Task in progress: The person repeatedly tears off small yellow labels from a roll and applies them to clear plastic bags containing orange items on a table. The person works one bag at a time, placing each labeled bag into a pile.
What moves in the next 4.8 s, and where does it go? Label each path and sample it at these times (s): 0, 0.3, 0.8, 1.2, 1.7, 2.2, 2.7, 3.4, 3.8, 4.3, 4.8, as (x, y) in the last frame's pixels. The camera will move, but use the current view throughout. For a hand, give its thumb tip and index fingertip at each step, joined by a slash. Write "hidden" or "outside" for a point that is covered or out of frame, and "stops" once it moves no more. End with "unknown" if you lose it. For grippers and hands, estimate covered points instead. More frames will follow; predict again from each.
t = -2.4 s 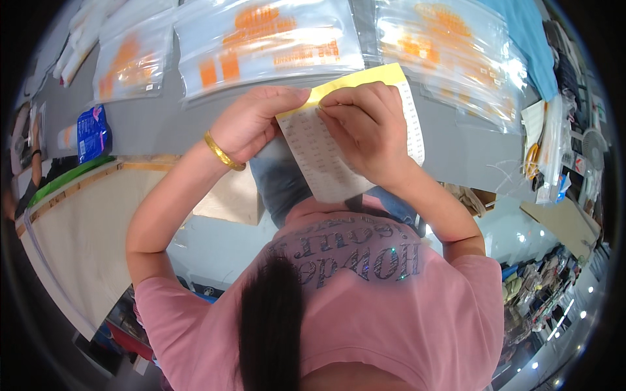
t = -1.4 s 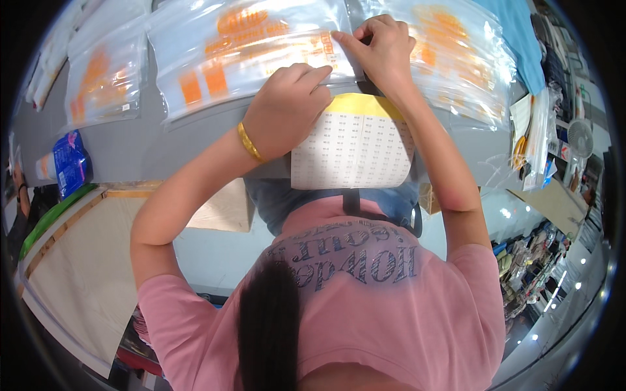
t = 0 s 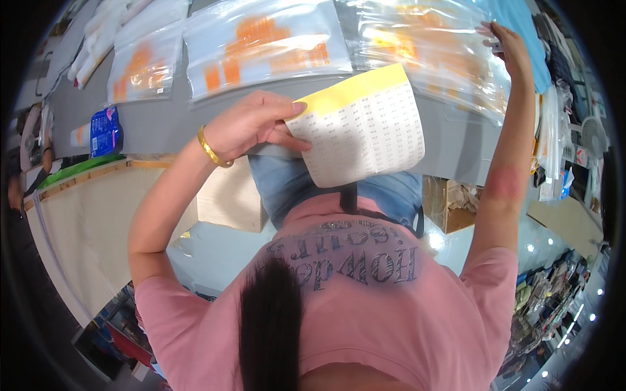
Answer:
white label sheet with yellow edge: (360, 127) (359, 139) (358, 127) (356, 128) (350, 128) (342, 132) (350, 143) (361, 131) stops
clear plastic bag with orange print: (264, 47) (264, 47) (264, 47) (264, 47) (263, 53) (298, 32) (434, 51) stops
small white sticker label: hidden hidden (373, 43) (331, 57) hidden hidden hidden hidden hidden hidden hidden
left hand: (301, 101)/(314, 121) (319, 88)/(330, 111) (309, 101)/(302, 102) (308, 102)/(306, 96) (312, 97)/(307, 95) (293, 103)/(303, 121) (309, 81)/(327, 101) (311, 101)/(311, 96) (313, 109)/(308, 106) (314, 106)/(303, 104) (312, 107)/(307, 101)
right hand: (481, 16)/(479, 19) (359, 99)/(358, 81) (371, 52)/(370, 53) (335, 52)/(341, 54) (332, 38)/(353, 39) outside (346, 105)/(344, 89) (347, 50)/(350, 53) (352, 52)/(358, 47) (350, 56)/(355, 39) (347, 48)/(352, 52)

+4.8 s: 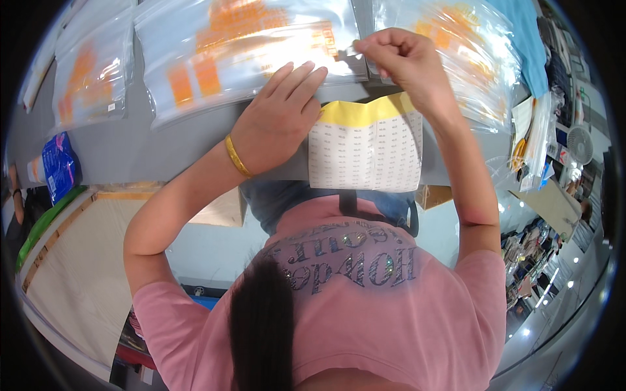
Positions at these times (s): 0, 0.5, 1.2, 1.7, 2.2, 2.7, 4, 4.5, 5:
white label sheet with yellow edge: (365, 146) (363, 145) (358, 158) (367, 143) (343, 141) (326, 148) (331, 161) (318, 170) (340, 217)
clear plastic bag with orange print: (245, 49) (245, 49) (245, 41) (436, 43) (448, 55) stops
small white sticker label: (351, 51) (334, 60) hidden hidden hidden hidden hidden hidden hidden
left hand: (309, 115)/(303, 107) (312, 109)/(307, 103) (302, 133)/(308, 123) (290, 127)/(287, 137) (330, 101)/(321, 28) (348, 123)/(336, 61) (256, 146)/(249, 95) (248, 170)/(247, 136) (299, 194)/(297, 186)
right hand: (361, 46)/(363, 49) (336, 57)/(346, 62) outside (502, 31)/(503, 37) (382, 103)/(403, 60) (371, 106)/(393, 75) (397, 132)/(393, 92) (400, 153)/(397, 137) (400, 181)/(398, 178)

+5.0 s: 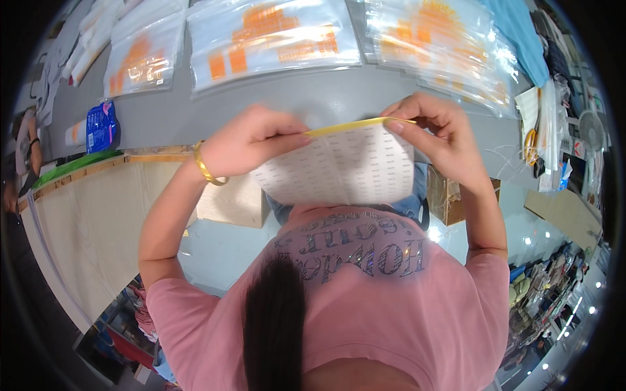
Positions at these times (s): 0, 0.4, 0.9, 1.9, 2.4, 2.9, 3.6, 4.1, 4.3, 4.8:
white label sheet with yellow edge: (337, 164) (316, 148) (318, 125) (309, 118) (310, 119) (319, 133) (318, 137) (322, 131) (323, 129) (306, 141)
small white sticker label: hidden hidden hidden hidden hidden (389, 40) (343, 45) (337, 48) stops
left hand: (301, 142)/(302, 141) (330, 117)/(335, 117) (335, 89)/(343, 98) (330, 86)/(338, 92) (333, 84)/(339, 90) (317, 91)/(315, 87) (316, 97)/(316, 95) (319, 90)/(319, 84) (320, 86)/(322, 80) (301, 116)/(305, 108)
right hand: (388, 127)/(387, 125) (348, 103)/(352, 98) (358, 93)/(354, 78) (349, 92)/(352, 76) (350, 91)/(352, 77) (392, 36)/(392, 35) (350, 43)/(353, 46) (340, 48)/(350, 47) (347, 38)/(364, 34) (350, 21)/(357, 24)

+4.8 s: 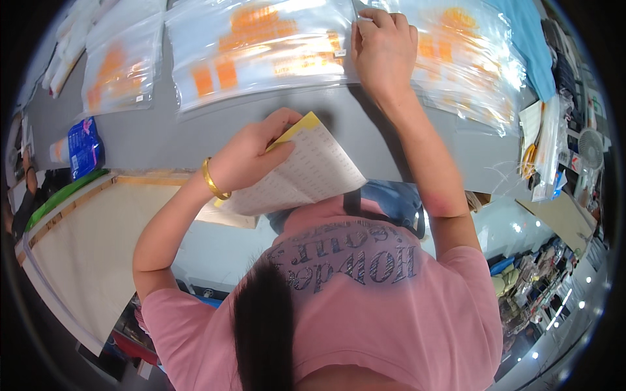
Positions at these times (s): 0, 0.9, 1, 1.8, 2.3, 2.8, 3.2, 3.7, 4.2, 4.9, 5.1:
white label sheet with yellow edge: (303, 168) (333, 156) (331, 155) (349, 136) (334, 138) (328, 147) (330, 150) (309, 153) (332, 152) stops
clear plastic bag with orange print: (259, 47) (455, 60) (455, 60) (455, 60) (455, 60) (455, 60) (455, 60) hidden hidden hidden hidden
clear plastic bag with orange print: hidden (265, 47) (265, 47) (265, 47) (265, 47) (265, 47) (264, 48) (428, 45) (453, 57) stops
small white sticker label: hidden hidden hidden (370, 76) (371, 52) (346, 53) hidden hidden hidden hidden hidden
left hand: (298, 142)/(301, 130) (338, 112)/(342, 119) (339, 113)/(344, 119) (329, 88)/(333, 102) (328, 93)/(319, 92) (323, 96)/(323, 91) (312, 130)/(313, 117) (282, 118)/(297, 131) (341, 110)/(346, 115) (320, 108)/(320, 102) (321, 110)/(323, 102)
right hand: (355, 26)/(361, 29) (391, 107)/(386, 90) (376, 114)/(371, 99) (376, 77)/(378, 79) (379, 51)/(379, 52) (354, 51)/(368, 41) (346, 28)/(362, 31) (482, 3)/outside (360, 118)/(363, 103) (358, 51)/(360, 55) (361, 52)/(363, 56)

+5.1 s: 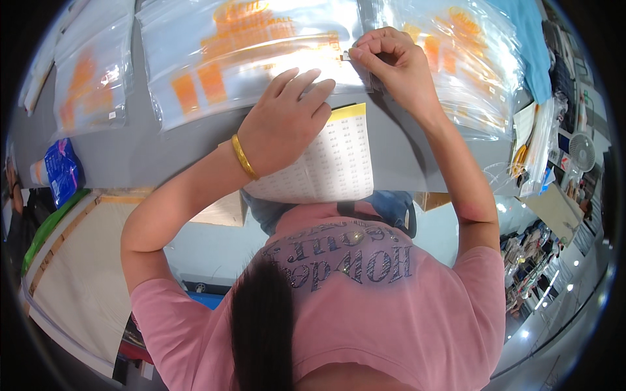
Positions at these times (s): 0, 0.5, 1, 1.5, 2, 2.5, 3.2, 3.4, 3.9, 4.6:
white label sheet with yellow edge: (326, 161) (329, 152) (311, 172) (327, 166) (317, 178) (330, 164) (335, 168) (320, 177) (326, 160) (331, 162)
clear plastic bag with orange print: (247, 51) (247, 51) (247, 51) (444, 60) (458, 68) (458, 68) (458, 68) (458, 68) hidden hidden
clear plastic bag with orange print: hidden hidden hidden (254, 53) (254, 53) (254, 53) (249, 57) (248, 54) (446, 65) (461, 81)
left hand: (312, 119)/(314, 110) (311, 106)/(312, 97) (293, 166)/(292, 152) (305, 130)/(315, 142) (328, 126)/(329, 143) (310, 119)/(308, 113) (315, 128)/(317, 115) (287, 170)/(292, 147) (297, 134)/(306, 145) (307, 121)/(302, 125)
right hand: (357, 54)/(359, 58) (351, 47)/(371, 43) outside (511, 42)/(516, 36) (350, 147)/(348, 144) (354, 63)/(358, 64) (344, 40)/(363, 43) (355, 25)/(367, 24) (505, 44)/(511, 39) (371, 115)/(373, 109)

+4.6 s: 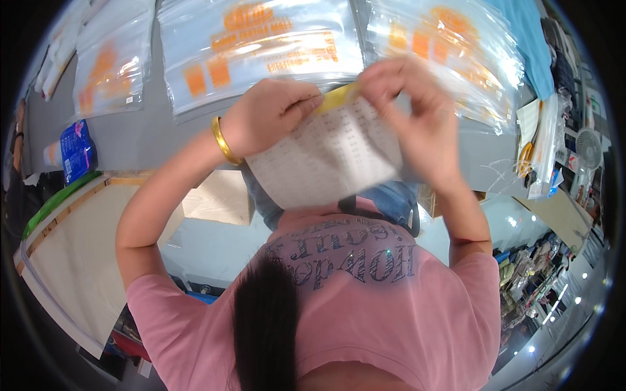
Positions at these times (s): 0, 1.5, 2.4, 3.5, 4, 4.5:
white label sheet with yellow edge: (331, 149) (318, 151) (312, 146) (336, 143) (339, 145) (344, 147)
clear plastic bag with orange print: (256, 47) (440, 54) (446, 57) stops
left hand: (308, 109)/(304, 113) (283, 130)/(291, 137) (307, 98)/(308, 115) (319, 97)/(322, 94) (316, 103)/(314, 98) (311, 123)/(305, 118)
right hand: (362, 93)/(365, 88) (510, 28)/(497, 24) (325, 110)/(326, 100) (349, 106)/(350, 100) (348, 62)/(353, 62) (346, 33)/(363, 38)

